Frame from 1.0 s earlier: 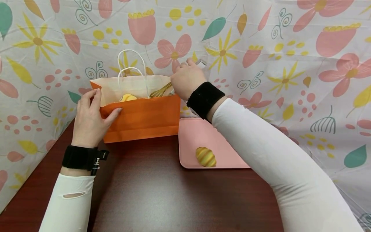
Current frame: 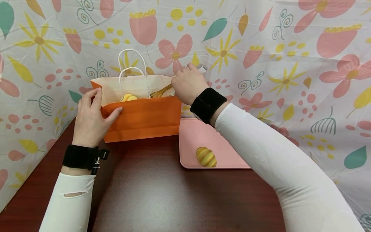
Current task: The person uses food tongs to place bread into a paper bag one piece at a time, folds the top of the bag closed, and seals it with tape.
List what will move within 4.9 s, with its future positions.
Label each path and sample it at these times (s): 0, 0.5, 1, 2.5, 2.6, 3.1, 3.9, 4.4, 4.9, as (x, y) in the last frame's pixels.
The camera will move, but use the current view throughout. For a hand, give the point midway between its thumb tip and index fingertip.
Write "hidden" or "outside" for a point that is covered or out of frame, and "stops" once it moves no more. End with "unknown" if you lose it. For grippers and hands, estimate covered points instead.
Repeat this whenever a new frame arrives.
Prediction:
metal food tongs: (172, 89) (176, 84) (190, 77) (241, 119) (243, 127) (240, 156) (234, 172) stops
right hand: (183, 89) (184, 80) (199, 73) (257, 124) (258, 133) (254, 162) (246, 177) (243, 177) (243, 177)

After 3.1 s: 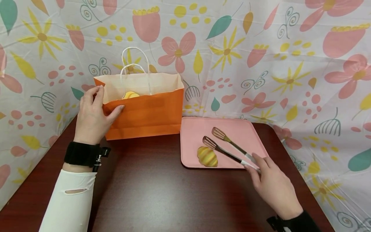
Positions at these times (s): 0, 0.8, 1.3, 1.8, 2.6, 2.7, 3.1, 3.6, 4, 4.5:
metal food tongs: (242, 157) (236, 172) (234, 174) (234, 174) (241, 161) (241, 157) (240, 133) (231, 89) (216, 77) (197, 76)
small yellow striped croissant: (208, 157) (208, 157) (208, 157) (208, 156) (211, 143) (211, 140) (207, 118) (195, 77) (181, 69) (166, 75)
right hand: (256, 163) (248, 177) (245, 178) (245, 178) (252, 166) (252, 162) (251, 136) (244, 92) (230, 80) (209, 78)

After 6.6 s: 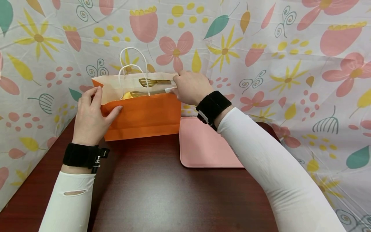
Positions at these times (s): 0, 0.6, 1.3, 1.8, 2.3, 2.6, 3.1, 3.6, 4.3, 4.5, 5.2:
metal food tongs: (168, 86) (176, 79) (222, 84) (258, 105) (278, 139) (278, 143) (275, 145) stops
right hand: (180, 89) (188, 81) (234, 87) (271, 111) (289, 146) (289, 152) (287, 157) stops

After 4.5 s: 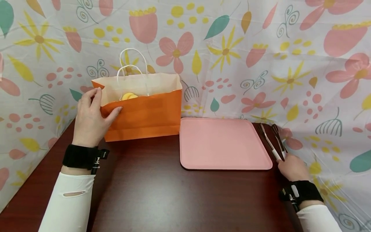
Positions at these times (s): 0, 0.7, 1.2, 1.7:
left hand: (116, 99) (116, 99) (104, 102) unknown
right hand: (289, 161) (289, 161) (289, 152) unknown

